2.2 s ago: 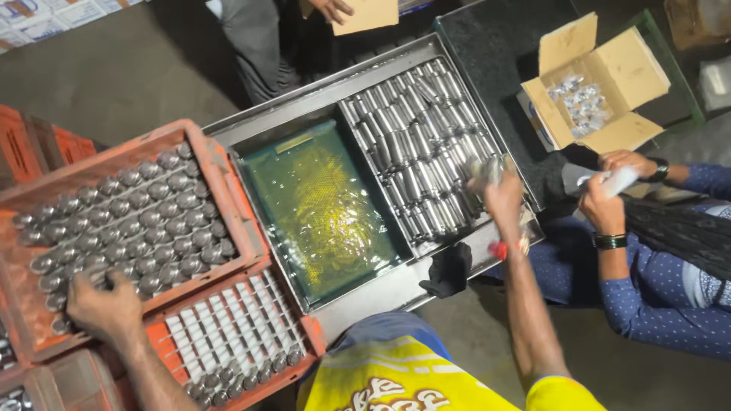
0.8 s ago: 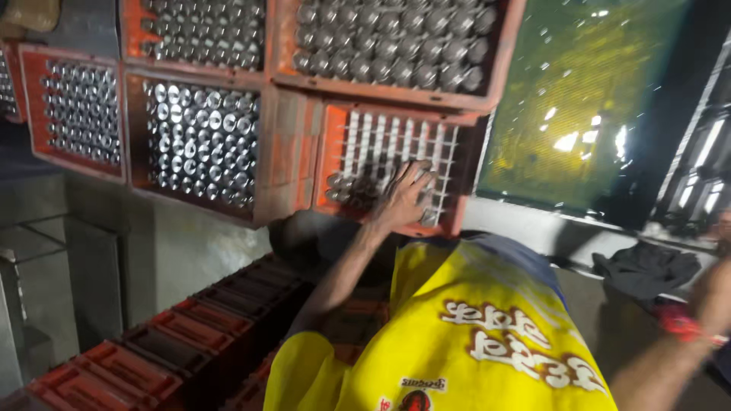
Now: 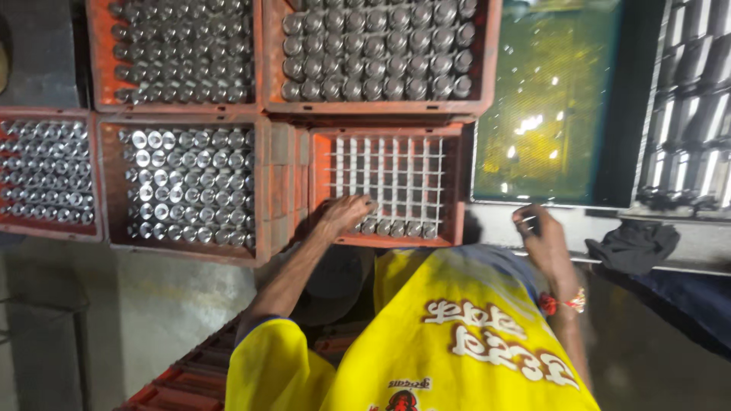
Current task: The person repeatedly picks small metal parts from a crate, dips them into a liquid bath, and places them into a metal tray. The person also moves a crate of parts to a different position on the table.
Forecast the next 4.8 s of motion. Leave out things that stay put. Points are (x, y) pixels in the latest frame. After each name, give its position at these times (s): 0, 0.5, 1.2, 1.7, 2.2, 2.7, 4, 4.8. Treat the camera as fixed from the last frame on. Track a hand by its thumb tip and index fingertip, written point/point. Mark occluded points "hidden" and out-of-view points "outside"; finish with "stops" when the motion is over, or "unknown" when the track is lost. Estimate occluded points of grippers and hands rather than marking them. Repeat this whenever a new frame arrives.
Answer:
bunch of steel cylindrical parts: (365, 207) (525, 207) (563, 142) (730, 188) outside outside hidden hidden
left hand: (362, 209)/(382, 201) (512, 217)/(530, 182) (352, 52)/(343, 46) (324, 75)/(331, 64) (316, 77)/(322, 66) (318, 75)/(323, 67) (401, 230)/(412, 210) (332, 208)/(349, 198)
right hand: (513, 218)/(518, 214) (513, 218)/(530, 180) (563, 146)/(578, 113) (703, 187)/(724, 177) outside outside unknown

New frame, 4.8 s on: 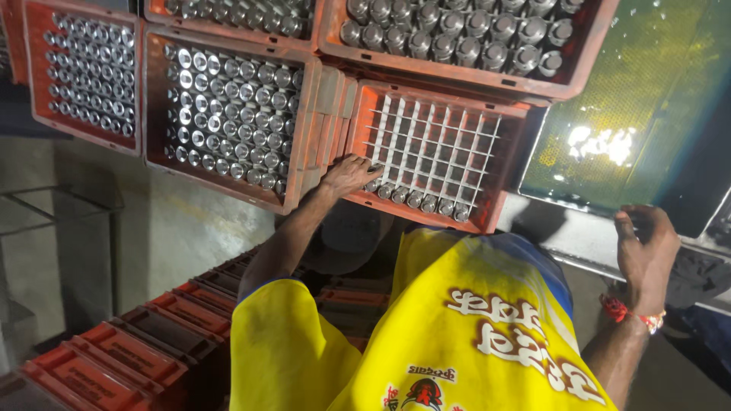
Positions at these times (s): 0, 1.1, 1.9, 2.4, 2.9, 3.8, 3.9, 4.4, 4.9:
bunch of steel cylindrical parts: hidden (415, 178) (427, 179) (537, 198) (559, 197) (637, 153) (626, 155) (620, 159) outside
left hand: (367, 167)/(386, 160) (412, 185)/(398, 166) (429, 183)/(420, 164) (508, 202)/(510, 177) (546, 201)/(550, 179) outside outside (458, 4)/outside (422, 6)/(427, 4)
right hand: (620, 218)/(627, 216) (436, 190)/(436, 152) (525, 190)/(531, 183) (558, 219)/(566, 191) (552, 212)/(567, 186) (633, 150)/(655, 129) (629, 158)/(646, 132) (635, 185)/(650, 151) outside

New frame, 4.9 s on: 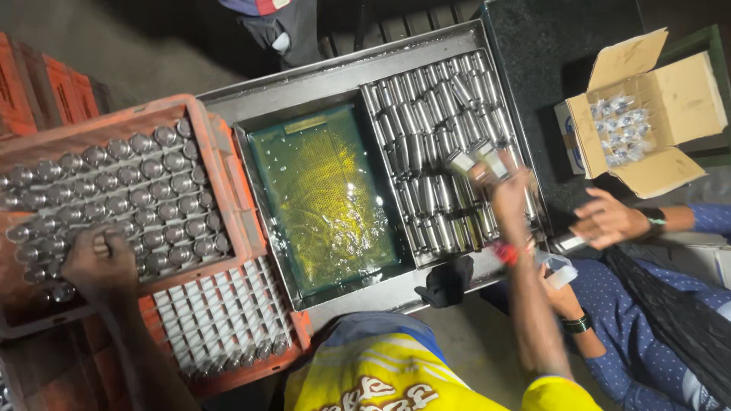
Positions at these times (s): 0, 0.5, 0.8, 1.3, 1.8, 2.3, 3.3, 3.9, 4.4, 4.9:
bunch of steel cylindrical parts: (480, 163) (525, 109) (493, 86) hidden hidden hidden hidden hidden hidden hidden
bunch of steel cylindrical parts: hidden hidden hidden hidden (274, 342) (278, 348) (350, 231) (534, 202) (521, 154) hidden
left hand: (108, 240)/(113, 236) (99, 257)/(101, 243) (98, 244)/(98, 238) (271, 320)/(268, 308) (282, 349)/(300, 336) (281, 360)/(285, 335) (129, 237)/(116, 236) (112, 251)/(112, 243) (110, 250)/(107, 244) (250, 344)/(249, 326)
right hand: (484, 178)/(489, 162) (516, 111)/(519, 105) (489, 81)/(509, 68) (439, 233)/(442, 226) (373, 299)/(375, 295) (310, 368)/(311, 316) (351, 241)/(352, 216) (521, 205)/(530, 198) (511, 155)/(530, 148) unknown

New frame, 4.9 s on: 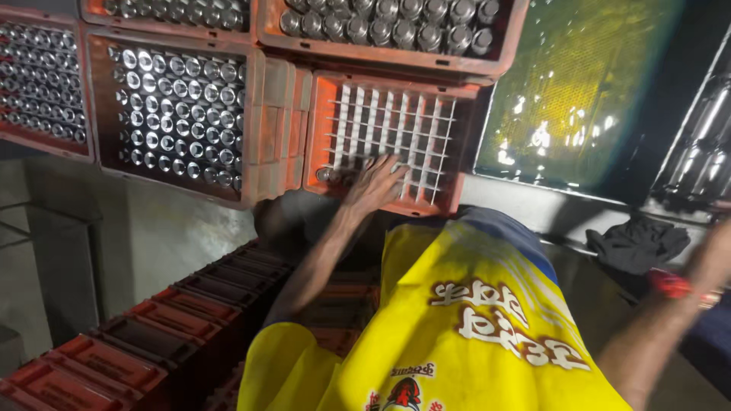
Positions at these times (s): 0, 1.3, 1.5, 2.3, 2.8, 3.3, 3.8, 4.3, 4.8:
bunch of steel cylindrical parts: hidden (578, 135) (585, 135) (616, 155) outside outside hidden hidden hidden
left hand: (400, 181)/(409, 163) outside outside outside outside outside (395, 180)/(403, 166) (363, 182)/(381, 183) (356, 178)/(377, 174)

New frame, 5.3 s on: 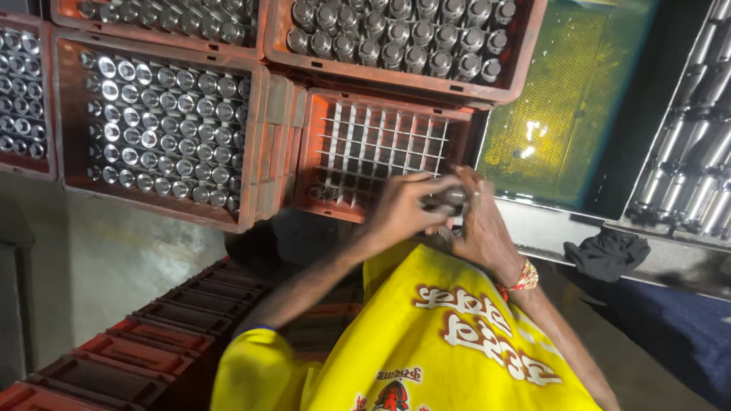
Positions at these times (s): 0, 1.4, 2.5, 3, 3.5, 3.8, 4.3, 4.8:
bunch of steel cylindrical parts: (448, 200) outside (724, 220) hidden hidden hidden hidden hidden
bunch of steel cylindrical parts: (324, 193) (324, 193) (324, 193) (321, 193) (319, 193) (317, 193) (314, 187) (463, 208)
left hand: (444, 211)/(454, 179) (328, 14)/(332, 2) (472, 70)/(474, 66) (443, 137)/(438, 125) (321, 193)/(333, 180) (329, 207)/(339, 196) (324, 192)/(338, 189) (452, 219)/(463, 193)
right hand: (440, 226)/(467, 175) outside (699, 205)/outside (684, 208)/outside unknown

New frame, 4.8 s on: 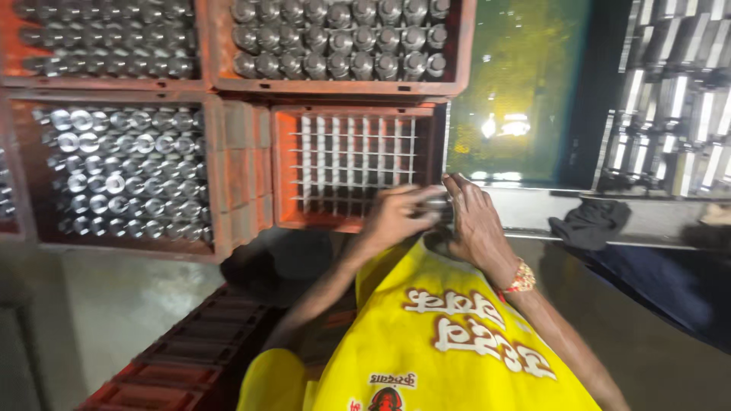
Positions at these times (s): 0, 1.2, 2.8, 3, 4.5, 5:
orange crate with white divider grid: (356, 166) (356, 166) (350, 157) (350, 164) (223, 252) (252, 259)
bunch of steel cylindrical parts: (436, 203) (656, 172) hidden (635, 200) hidden hidden
left hand: (429, 215)/(435, 188) (309, 35)/(311, 30) (427, 206)/(420, 199) (427, 208)/(418, 201) unknown
right hand: (446, 234)/(462, 182) (642, 167)/(632, 169) unknown

